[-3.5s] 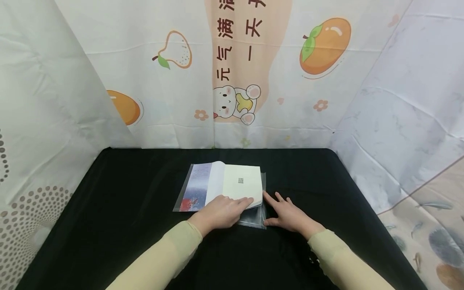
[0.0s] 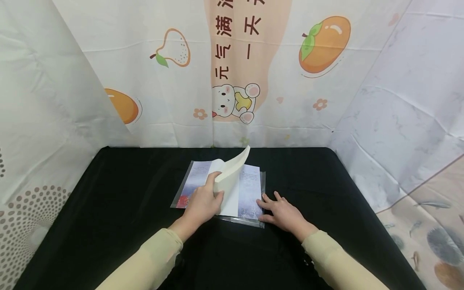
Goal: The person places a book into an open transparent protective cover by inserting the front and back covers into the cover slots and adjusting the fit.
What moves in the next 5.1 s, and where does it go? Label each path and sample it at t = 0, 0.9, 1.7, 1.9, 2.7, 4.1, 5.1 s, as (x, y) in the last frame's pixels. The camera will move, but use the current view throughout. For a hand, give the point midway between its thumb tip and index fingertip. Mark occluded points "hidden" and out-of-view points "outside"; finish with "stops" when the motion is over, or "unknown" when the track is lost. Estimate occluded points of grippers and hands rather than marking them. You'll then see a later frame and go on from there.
book with purple cover: (224, 187) (222, 187) (222, 187) (222, 188) (221, 189) (206, 198) (204, 199)
transparent plastic book cover: (225, 197) (225, 197) (225, 197) (225, 197) (223, 197) (207, 201) (206, 202)
left hand: (226, 184) (209, 188) (198, 193) (193, 197) (182, 215) (165, 233) (166, 229)

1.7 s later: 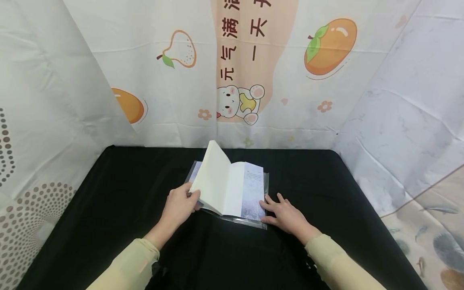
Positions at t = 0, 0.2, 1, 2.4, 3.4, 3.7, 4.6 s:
book with purple cover: (225, 188) (225, 188) (224, 190) (209, 198) stops
transparent plastic book cover: (228, 197) (228, 197) (226, 197) (211, 201) stops
left hand: (201, 193) (196, 196) (185, 214) (168, 231) (169, 228) (195, 210) (237, 215)

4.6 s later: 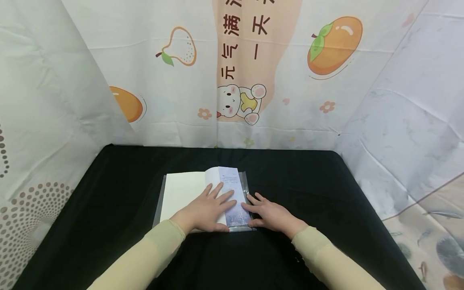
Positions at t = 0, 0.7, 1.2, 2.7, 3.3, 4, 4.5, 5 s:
book with purple cover: (205, 200) (205, 200) (203, 200) (196, 200) (194, 201) stops
transparent plastic book cover: (207, 202) (207, 202) (209, 202) (213, 202) (213, 203) (217, 202) stops
left hand: (237, 217) (236, 217) (232, 215) (211, 217) (208, 219) (207, 218) (206, 221) (211, 220)

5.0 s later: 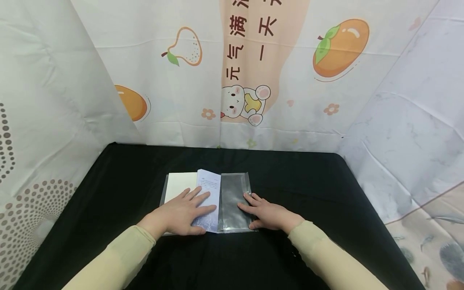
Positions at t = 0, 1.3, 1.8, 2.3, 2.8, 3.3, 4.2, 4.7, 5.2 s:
left hand: (213, 221) (211, 218) (215, 204) (218, 201) (218, 204) stops

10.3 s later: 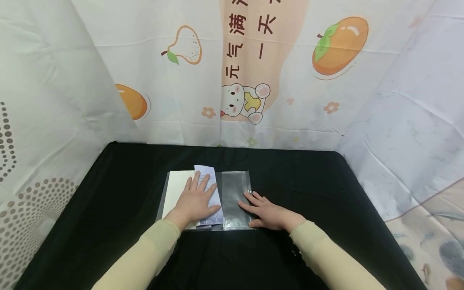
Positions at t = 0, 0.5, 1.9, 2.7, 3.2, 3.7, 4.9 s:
left hand: (221, 196) (219, 192) (211, 186) (215, 187) (217, 188) (221, 193) (212, 184)

